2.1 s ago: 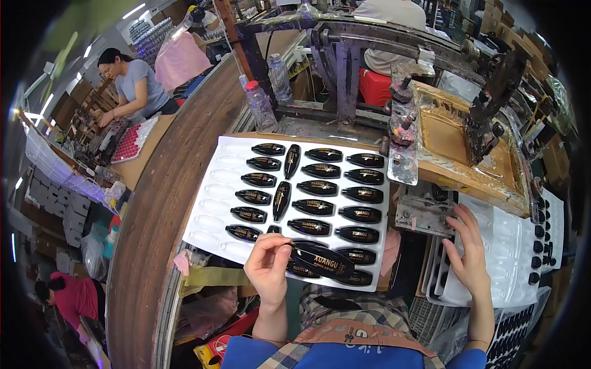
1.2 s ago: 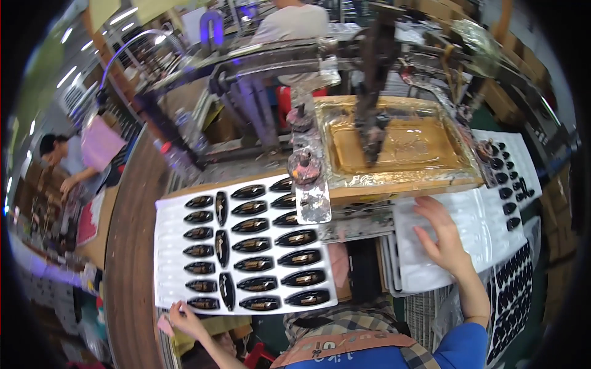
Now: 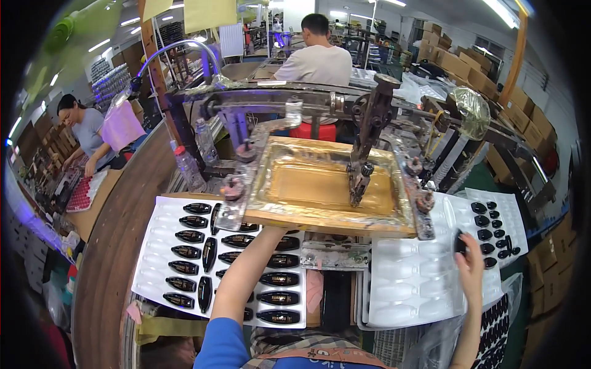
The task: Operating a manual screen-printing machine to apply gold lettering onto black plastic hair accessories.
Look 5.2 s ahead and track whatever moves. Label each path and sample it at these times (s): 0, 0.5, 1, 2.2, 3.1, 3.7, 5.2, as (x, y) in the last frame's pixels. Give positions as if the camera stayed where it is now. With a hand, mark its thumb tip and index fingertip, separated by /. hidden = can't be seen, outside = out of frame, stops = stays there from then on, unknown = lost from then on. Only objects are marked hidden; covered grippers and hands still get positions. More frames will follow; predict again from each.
black oval plastic bottle: hidden (261, 213) (167, 211) (170, 207) stops
black oval plastic bottle: (460, 244) hidden hidden hidden hidden (166, 220) (166, 220)
left hand: (304, 201)/(303, 193) (246, 189)/(249, 190) (151, 200)/(153, 208) (298, 181)/(297, 179) (286, 179)/(288, 177) (150, 212)/(149, 211) (274, 184)/(276, 178)
right hand: (460, 255)/(464, 238) (341, 241)/(349, 224) (484, 243)/(498, 233) (400, 241)/(403, 224) (359, 237)/(363, 222) (412, 242)/(420, 224) (343, 243)/(351, 223)

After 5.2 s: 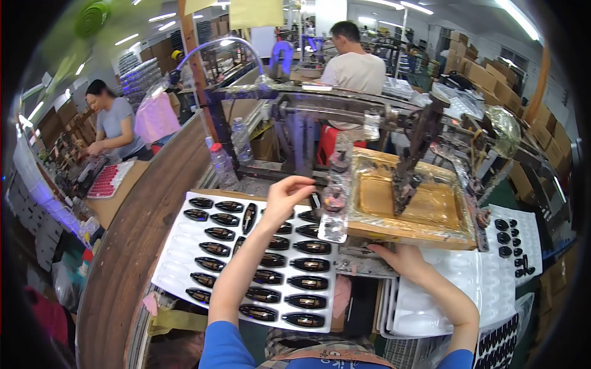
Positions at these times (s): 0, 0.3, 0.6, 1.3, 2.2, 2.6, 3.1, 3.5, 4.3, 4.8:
black oval plastic bottle: (315, 200) (200, 213) (186, 227) stops
black oval plastic bottle: hidden hidden hidden hidden (178, 227) (176, 241) (179, 240) stops
black oval plastic bottle: hidden hidden hidden hidden hidden (502, 233) (502, 234) (503, 234) (473, 239) hidden
left hand: (311, 188)/(312, 182) (183, 200)/(184, 201) (171, 218)/(171, 221) (327, 212)/(327, 196) (166, 216)/(168, 216) (167, 231)/(167, 235) (172, 230)/(168, 239) (175, 231)/(167, 236) (335, 211)/(336, 205) (317, 188)/(321, 187)
right hand: (375, 250)/(383, 230) (437, 248)/(444, 234) (499, 251)/(510, 238) (457, 253)/(465, 235) (459, 240)/(464, 229) (499, 233)/(508, 227) unknown

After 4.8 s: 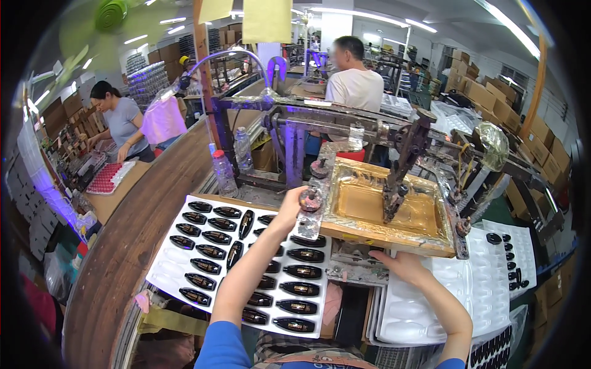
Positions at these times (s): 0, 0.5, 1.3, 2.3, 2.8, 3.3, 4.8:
left hand: (318, 196)/(322, 196) (167, 229)/(167, 240) (165, 242)/(157, 248) (307, 232)/(308, 226) (323, 217)/(324, 214) (319, 205)/(322, 204) (171, 254)/(174, 250)
right hand: (375, 256)/(381, 237) (419, 264)/(423, 252) (444, 265)/(449, 247) (490, 235)/(501, 230) (484, 236)/(488, 229) (413, 259)/(412, 244) (371, 251)/(380, 239)

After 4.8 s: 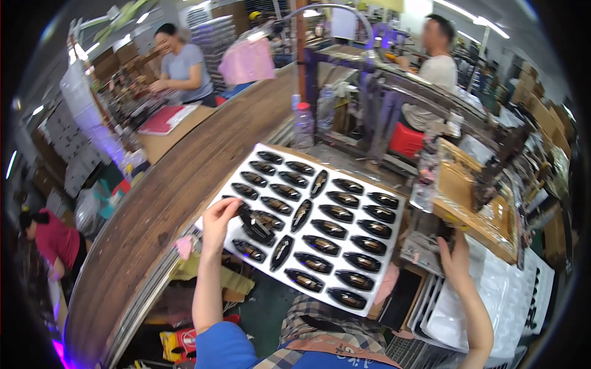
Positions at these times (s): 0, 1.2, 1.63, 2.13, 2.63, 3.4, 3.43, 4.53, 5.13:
black oval plastic bottle: (256, 224) (229, 217) stops
black oval plastic bottle: hidden (447, 236) hidden hidden hidden hidden hidden (396, 289) (366, 283)
left hand: (235, 203)/(239, 199) (214, 207)/(214, 205) (215, 205)/(214, 202) (329, 267)/(328, 276) (367, 301)/(368, 302) (422, 209)/(423, 196) (424, 207)/(425, 194) (371, 264)/(375, 256) (338, 263)/(339, 254)
right hand: (441, 240)/(450, 230) (444, 244)/(458, 229) (441, 248)/(457, 228) (447, 265)/(465, 240) (461, 310)/(479, 289) (431, 334)/(443, 310) (431, 333)/(443, 310) (396, 314)/(418, 298) (383, 310)/(399, 290)

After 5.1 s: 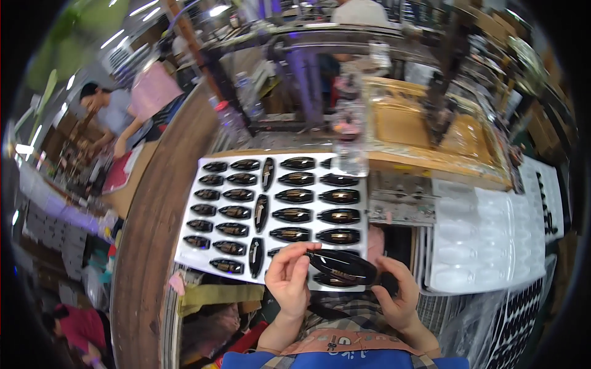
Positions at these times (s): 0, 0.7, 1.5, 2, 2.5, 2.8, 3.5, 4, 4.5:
black oval plastic bottle: (227, 266) (227, 266) (227, 266) (227, 266) (227, 266) (227, 266) (222, 263) (191, 265) (167, 283)
black oval plastic bottle: (215, 167) (215, 167) (215, 167) (215, 167) (215, 167) (215, 167) (211, 168) (179, 184) (147, 222)
black oval plastic bottle: (211, 180) (211, 180) (211, 180) (211, 180) (211, 180) (211, 180) (206, 180) (175, 196) (145, 231)
black oval plastic bottle: (208, 195) (208, 195) (208, 195) (208, 195) (208, 195) (208, 195) (203, 193) (172, 207) (144, 240)
black oval plastic bottle: (203, 209) (203, 209) (203, 209) (203, 209) (203, 209) (203, 209) (198, 208) (169, 219) (144, 251)
black oval plastic bottle: (199, 225) (199, 225) (199, 225) (199, 225) (199, 225) (199, 225) (194, 221) (166, 232) (143, 261)
black oval plastic bottle: (197, 242) (197, 242) (197, 242) (197, 242) (197, 242) (197, 242) (189, 236) (162, 244) (142, 273)
black oval plastic bottle: (344, 268) (291, 281) (315, 295) (184, 255) (203, 257) (203, 257) (193, 253) (165, 259) (146, 287)
white molded tray of black bottles: (272, 216) (272, 216) (272, 216) (272, 216) (272, 216) (273, 213) (265, 214) (226, 219) (187, 235)
left hand: (303, 258)/(298, 249) (237, 282)/(215, 273) (261, 298)/(235, 289) (165, 252)/(157, 249) (186, 257)/(185, 253) (183, 262)/(187, 256) (188, 260)/(193, 252) (164, 266)/(167, 259) (148, 292)/(150, 286)
right hand: (375, 289)/(385, 263) (322, 312)/(335, 263) (331, 311)/(343, 281) (373, 282)/(385, 254) (372, 280)/(384, 258) (381, 276)/(383, 262) (368, 285)/(368, 269) (327, 275)/(326, 260) (274, 260)/(272, 246)

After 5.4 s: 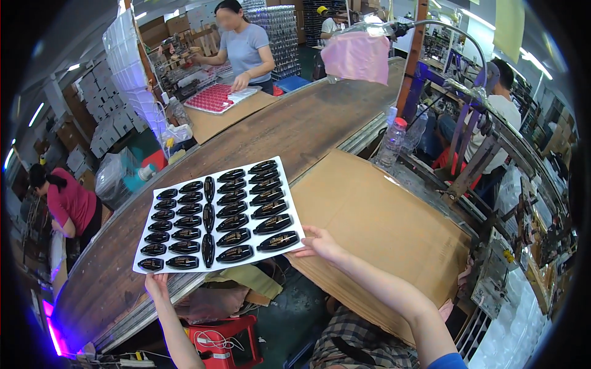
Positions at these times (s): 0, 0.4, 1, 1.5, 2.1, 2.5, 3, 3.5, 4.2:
black oval plastic bottle: (183, 263) (192, 249) (222, 219) (250, 192) (239, 197) (258, 217) stops
black oval plastic bottle: (167, 194) (166, 187) (179, 172) (184, 169) (181, 172) (212, 203) stops
black oval plastic bottle: (165, 204) (165, 197) (180, 181) (189, 175) (185, 178) (216, 211) stops
black oval plastic bottle: (163, 215) (164, 208) (182, 190) (194, 182) (189, 185) (215, 217) stops
black oval plastic bottle: (160, 226) (163, 219) (184, 200) (200, 190) (194, 193) (219, 224) stops
black oval plastic bottle: (157, 237) (162, 230) (186, 211) (206, 198) (199, 201) (223, 232) stops
black oval plastic bottle: (153, 249) (161, 242) (188, 222) (214, 206) (205, 210) (224, 239) stops
black oval plastic bottle: (151, 264) (161, 256) (190, 234) (222, 215) (211, 219) (229, 247) stops
white molded tray of black bottles: (214, 218) (216, 204) (233, 178) (242, 160) (238, 164) (272, 186) stops
left hand: (151, 269)/(154, 262) (164, 261)/(165, 253) (196, 238)/(195, 228) (230, 219)/(236, 213) (215, 224)/(223, 217) (305, 247)/(308, 244) (462, 353)/(465, 344) (463, 359)/(468, 353) (465, 343)/(470, 339)
right hand: (303, 240)/(298, 228) (305, 213)/(301, 205) (325, 193)/(326, 187) (350, 263)/(341, 258) (401, 325)/(395, 320) (420, 347)/(413, 345) outside outside outside

